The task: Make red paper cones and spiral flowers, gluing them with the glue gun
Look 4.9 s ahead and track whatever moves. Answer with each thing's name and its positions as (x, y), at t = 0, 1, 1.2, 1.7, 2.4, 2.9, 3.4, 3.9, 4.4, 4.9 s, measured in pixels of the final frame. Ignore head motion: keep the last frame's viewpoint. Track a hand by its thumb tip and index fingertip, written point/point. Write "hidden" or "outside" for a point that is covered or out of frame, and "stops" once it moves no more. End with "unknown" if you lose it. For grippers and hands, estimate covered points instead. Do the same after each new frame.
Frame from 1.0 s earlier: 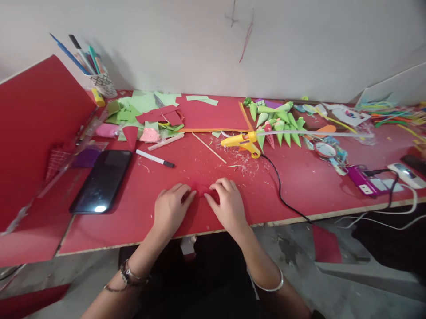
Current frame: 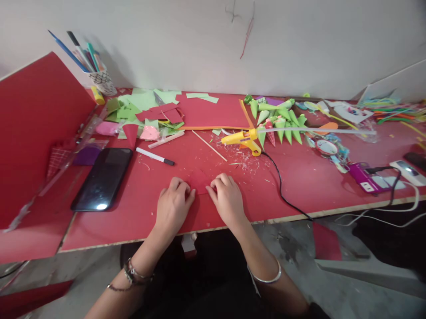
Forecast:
small red paper piece: (201, 186) (204, 184) (204, 185) (202, 191) (206, 192) (204, 196) (201, 194) stops
left hand: (192, 189)/(188, 195) (185, 194)/(189, 181) (184, 194)/(189, 181) (189, 190)/(191, 175) (195, 203)/(205, 191) (196, 203)/(202, 195) (202, 203)/(198, 203) (199, 203)/(198, 211) (194, 210)/(200, 197) (190, 234)/(203, 209)
right hand: (208, 187)/(212, 190) (228, 188)/(221, 187) (229, 188)/(219, 182) (214, 199)/(206, 190) (221, 190)/(206, 178) (211, 194)/(209, 193) (205, 195)/(206, 192) stops

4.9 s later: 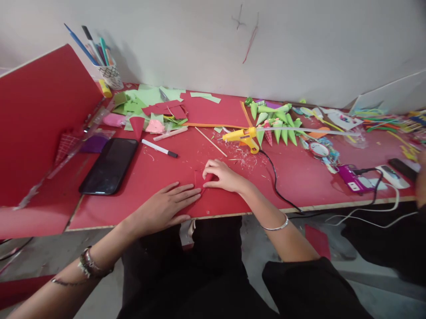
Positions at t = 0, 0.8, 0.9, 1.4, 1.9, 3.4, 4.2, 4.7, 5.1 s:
small red paper piece: (201, 182) (202, 181) (202, 181) (202, 182) (204, 188) (207, 189) (207, 189) (204, 188) (203, 188)
left hand: (190, 220)/(203, 197) (185, 222)/(201, 203) (184, 221)/(201, 203) (188, 222)/(201, 200) (196, 196)/(197, 194) (203, 195)/(203, 193) (204, 195)/(201, 196) (199, 197)/(193, 203) (194, 196)/(186, 203)
right hand: (203, 185)/(205, 180) (204, 184)/(207, 176) (205, 182)/(206, 175) (209, 175)/(209, 175) (212, 190)/(208, 187) (214, 191)/(213, 191) (214, 191)/(212, 191) (209, 190)/(215, 190) (210, 188)/(214, 189)

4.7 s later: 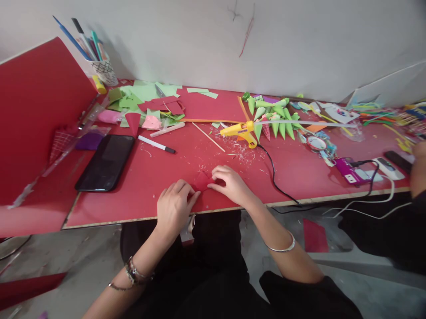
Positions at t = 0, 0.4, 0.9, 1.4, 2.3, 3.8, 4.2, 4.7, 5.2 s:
small red paper piece: (202, 183) (201, 183) (201, 184) (206, 183) (203, 184) (202, 185) (203, 185) (200, 181) (193, 191)
left hand: (198, 192)/(191, 198) (192, 191)/(185, 198) (186, 193)/(189, 186) (188, 194)/(197, 184) (201, 190)/(198, 189) (182, 198)/(189, 188) (199, 213)/(197, 190) (189, 213)/(192, 192) (192, 212)/(186, 183)
right hand: (207, 185)/(213, 185) (208, 183)/(212, 184) (208, 183)/(212, 184) (205, 187)/(210, 181) (208, 187)/(209, 188) (198, 188)/(204, 182) (201, 187)/(205, 183) (226, 180)/(216, 178) (201, 190)/(197, 190)

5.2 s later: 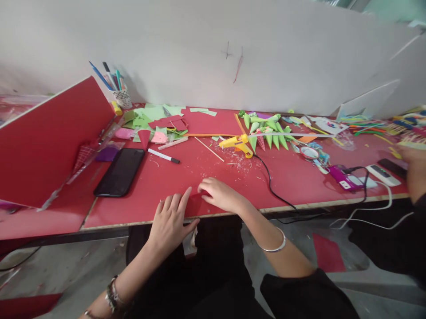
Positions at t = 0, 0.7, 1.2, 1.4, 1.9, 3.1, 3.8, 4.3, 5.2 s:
small red paper piece: (196, 196) (204, 192) stops
yellow hot glue gun: (238, 144) (238, 144) (237, 143) (236, 142) (236, 171) (234, 175) (235, 174) (237, 174) (229, 179)
left hand: (195, 215)/(189, 188) (198, 223)/(205, 199) (202, 226)/(207, 198) (202, 225)/(206, 198) (200, 219)/(205, 195) (206, 204)/(199, 197) (200, 198)/(198, 197) (197, 195)/(195, 200) (196, 208)/(202, 195)
right hand: (203, 195)/(199, 195) (224, 186)/(218, 187) (239, 153)/(243, 143) (239, 149)/(241, 141) (234, 185)/(245, 173) (235, 185)/(242, 180) (236, 185)/(241, 179) (236, 186)/(243, 181) (234, 188)/(236, 180)

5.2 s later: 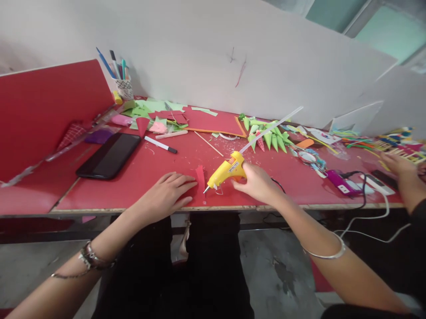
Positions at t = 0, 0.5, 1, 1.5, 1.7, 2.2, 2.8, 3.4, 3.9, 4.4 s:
yellow hot glue gun: (228, 168) (226, 171) (227, 170) (227, 165) (227, 162) (227, 157) (226, 153) (248, 151) (246, 159) (246, 159)
right hand: (233, 180)/(236, 173) (234, 179)/(235, 173) (237, 178)/(238, 174) (237, 173)/(237, 168) (236, 170)/(236, 165) (236, 165)/(235, 157) (236, 162)/(235, 156) (251, 157)/(250, 157) (219, 190)/(203, 184) (218, 188)/(213, 187)

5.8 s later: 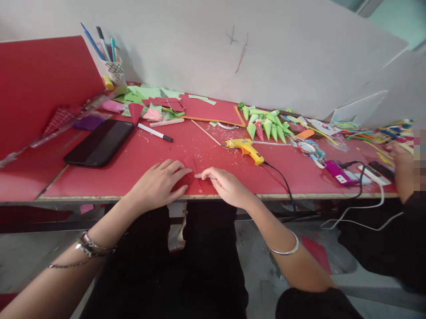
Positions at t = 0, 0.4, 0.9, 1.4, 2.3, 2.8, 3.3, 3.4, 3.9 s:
small red paper piece: (192, 175) (192, 174) (191, 175) (190, 174) (191, 174) (190, 173) (190, 170) (191, 170) (188, 167)
left hand: (186, 185)/(192, 172) (185, 184)/(189, 174) (182, 184)/(186, 178) (182, 184)/(185, 179) (181, 183)/(186, 178) (182, 183)/(186, 178) (180, 182)/(187, 177) (179, 183)/(187, 177) (178, 183)/(186, 173)
right hand: (213, 178)/(204, 181) (212, 175)/(202, 177) (205, 165)/(194, 163) (213, 176)/(207, 180) (214, 183)/(210, 186) (216, 181)/(214, 185) (253, 157)/(254, 154) (253, 156)/(252, 155) (258, 153)/(258, 151)

